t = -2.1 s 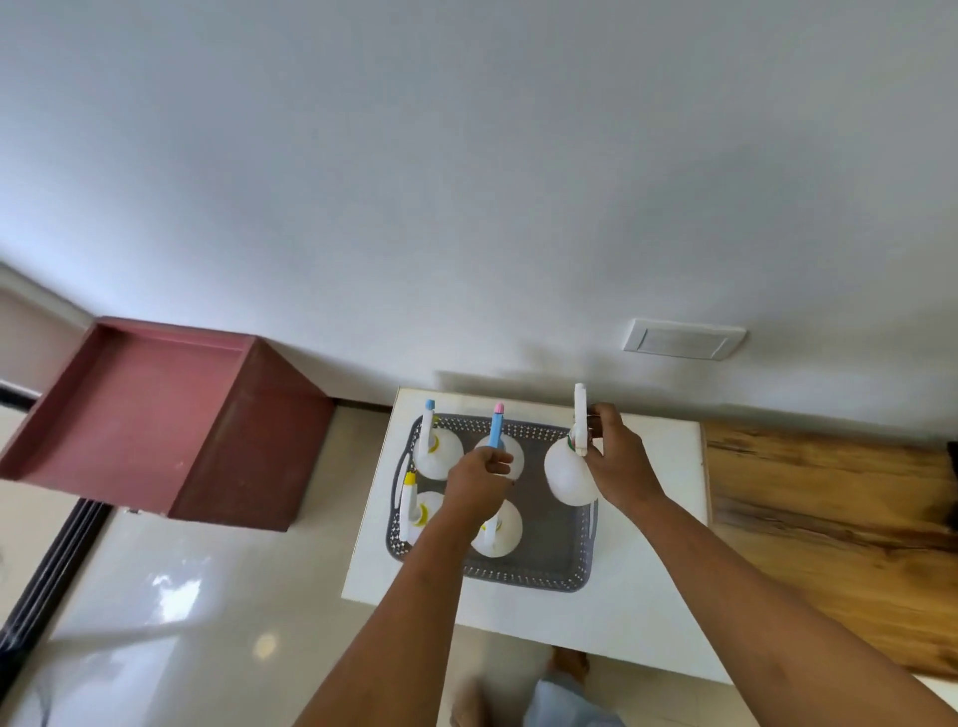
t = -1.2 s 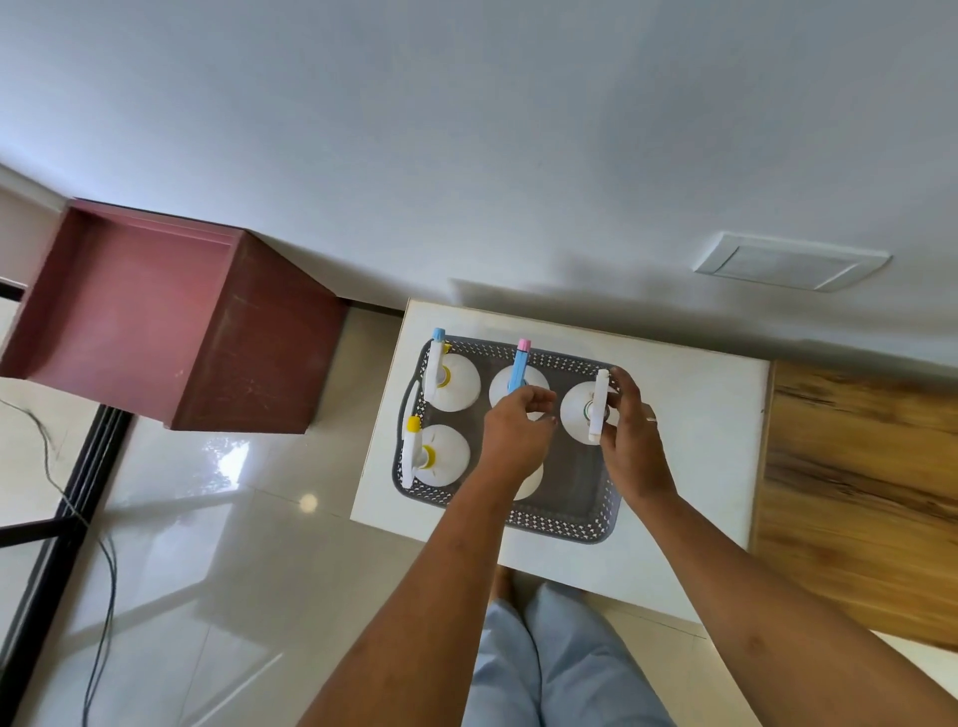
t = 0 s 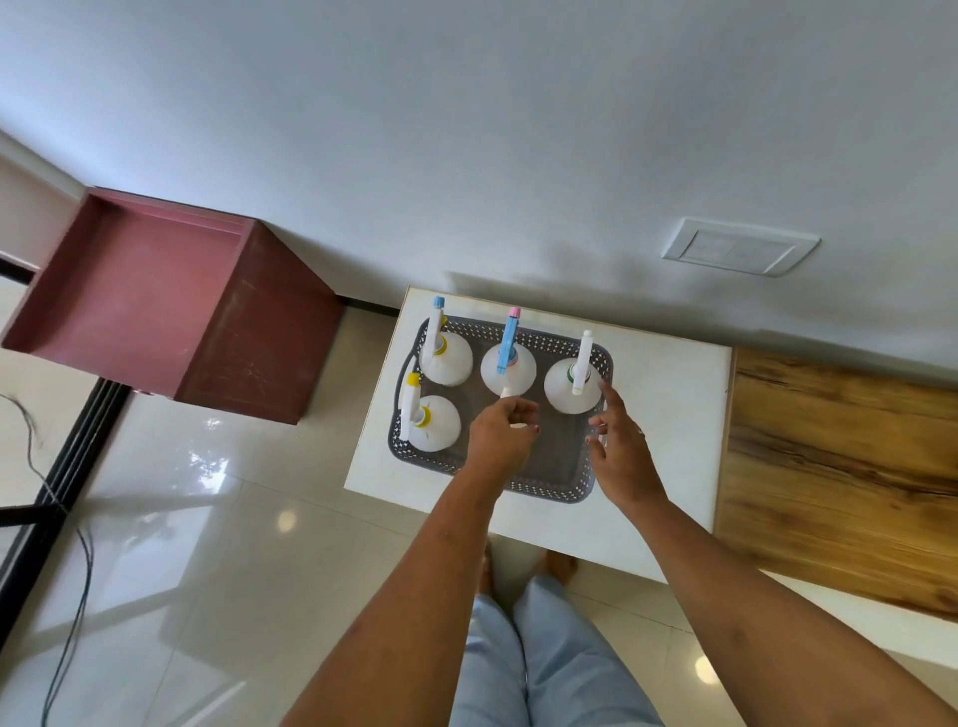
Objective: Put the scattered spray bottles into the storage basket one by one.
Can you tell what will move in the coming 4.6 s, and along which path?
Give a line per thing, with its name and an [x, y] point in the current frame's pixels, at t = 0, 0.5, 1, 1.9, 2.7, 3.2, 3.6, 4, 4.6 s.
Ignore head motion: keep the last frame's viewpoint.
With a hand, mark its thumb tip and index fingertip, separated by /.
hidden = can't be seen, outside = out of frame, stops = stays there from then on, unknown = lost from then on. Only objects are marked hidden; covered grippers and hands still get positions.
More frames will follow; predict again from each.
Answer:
left hand: [534, 427]/[535, 408] [475, 505]/[477, 486] outside outside outside outside outside outside outside
right hand: [589, 439]/[601, 381] [549, 495]/[542, 450] outside/[372, 696] outside outside outside outside outside outside

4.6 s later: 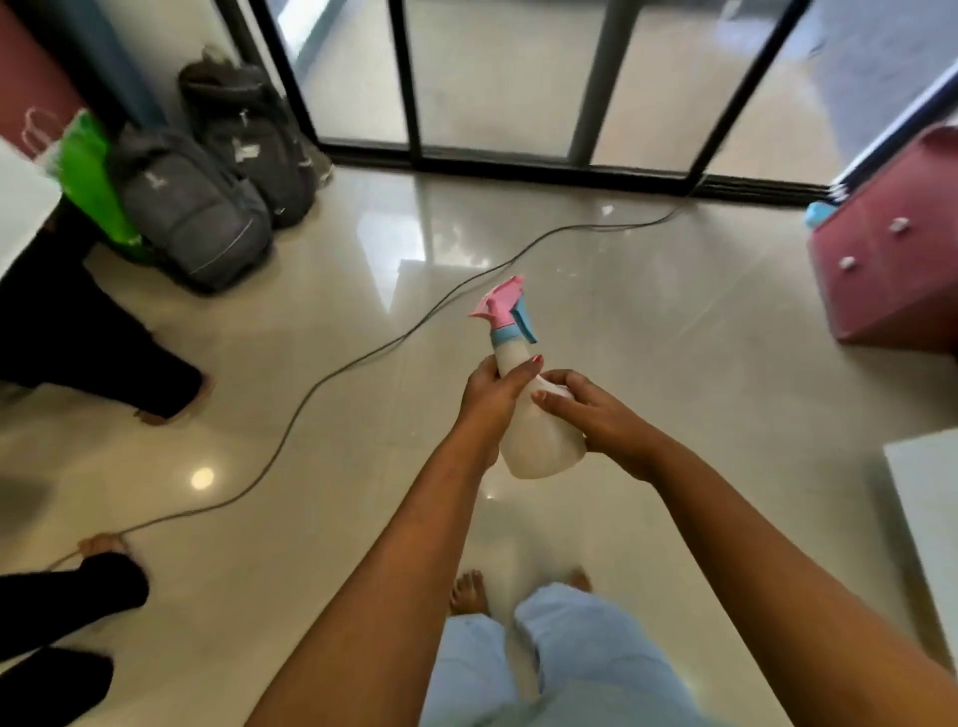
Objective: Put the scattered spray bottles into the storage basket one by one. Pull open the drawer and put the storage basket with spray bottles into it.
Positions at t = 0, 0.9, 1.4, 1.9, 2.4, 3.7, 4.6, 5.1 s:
spray bottle with pink head and blue trigger: [531, 412] outside outside outside outside outside stops
left hand: [538, 355]/[527, 353] outside outside outside outside outside outside outside
right hand: [534, 390]/[534, 379] outside outside outside outside outside outside outside

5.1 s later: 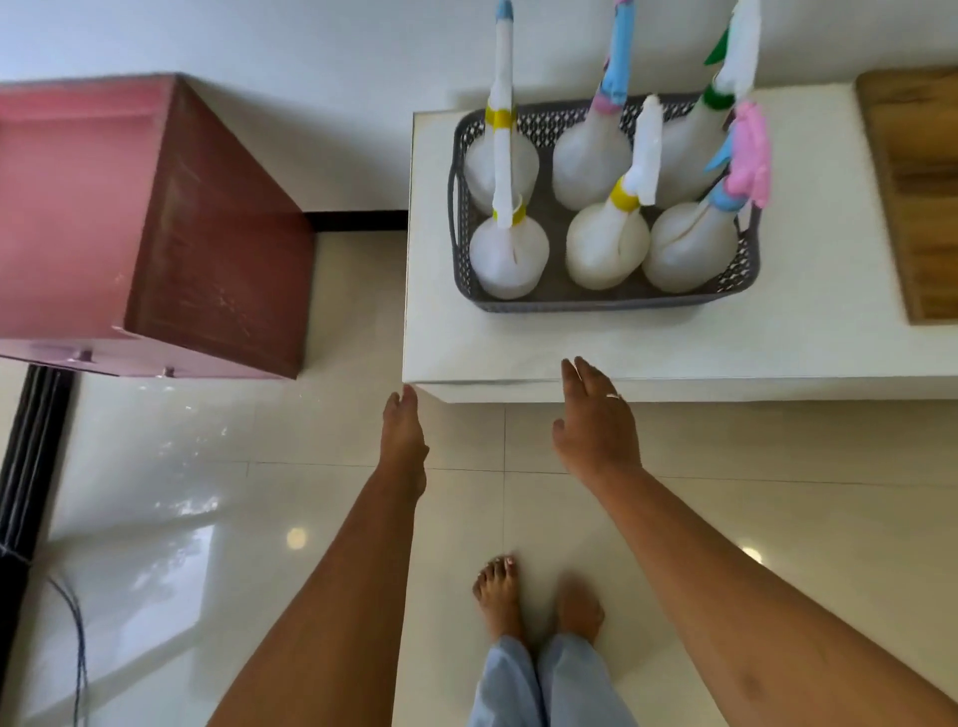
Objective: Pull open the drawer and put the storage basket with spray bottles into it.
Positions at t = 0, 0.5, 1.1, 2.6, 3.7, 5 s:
white cabinet drawer: [636, 391] [632, 391] [647, 406] [646, 480] [642, 524] [642, 524]
right hand: [566, 414]/[570, 356] [586, 420]/[568, 358] [592, 453]/[580, 393] [605, 655]/[584, 571] [594, 627]/[645, 554] [733, 192]/[720, 189]

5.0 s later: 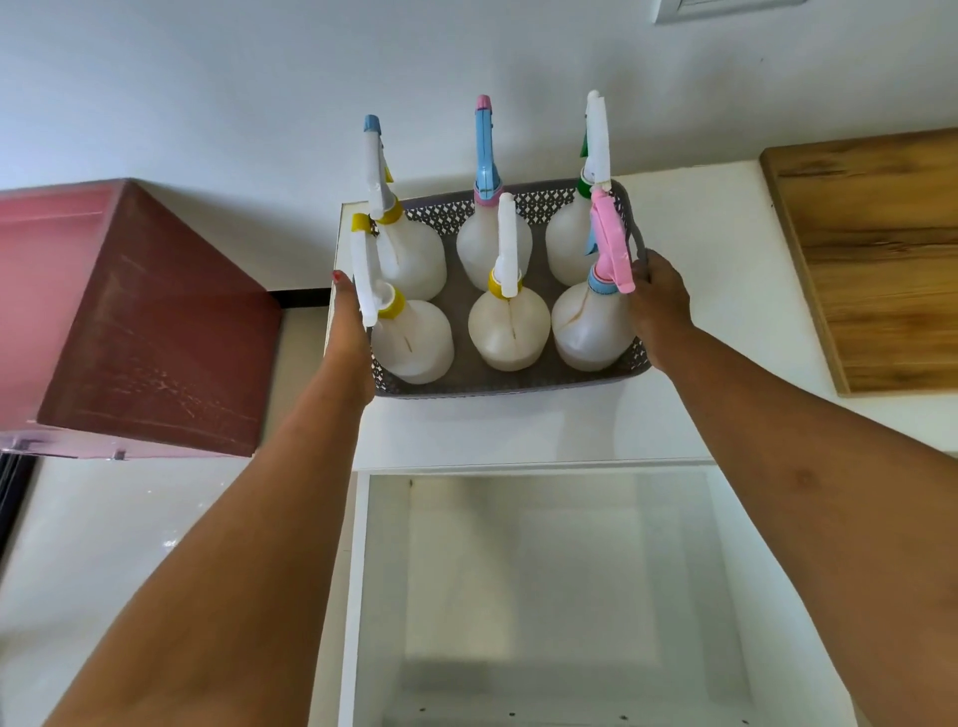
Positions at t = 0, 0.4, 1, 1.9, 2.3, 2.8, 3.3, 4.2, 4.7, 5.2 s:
white spray bottle with green collar: [576, 229] [602, 268] [640, 637] [623, 607] [600, 562] [594, 578] [610, 660] [610, 660] [610, 660] hidden
spray bottle with pink head and blue trigger: [593, 316] [620, 366] outside [634, 710] [610, 643] [603, 662] outside stops
gray perforated storage basket: [501, 292] [515, 328] [520, 640] [541, 635] [536, 597] [529, 615] [536, 705] stops
white cabinet drawer: [576, 607] [576, 607] [576, 607] [576, 607] [576, 607] [576, 607] [576, 607] [576, 607] [574, 562] [573, 511]
left hand: [343, 264]/[374, 300] [330, 320]/[369, 318] [274, 692]/[342, 638] [399, 628]/[428, 637] [425, 600]/[443, 599] [425, 613]/[442, 614] outside/[341, 713] outside [406, 690]/[451, 682] [414, 553]/[456, 557]
right hand: [633, 269]/[623, 265] [654, 313]/[646, 314] [723, 661]/[702, 613] [667, 638]/[659, 622] [619, 614]/[641, 579] [604, 639]/[628, 597] outside/[674, 685] outside [714, 696]/[663, 673] [682, 542]/[639, 543]

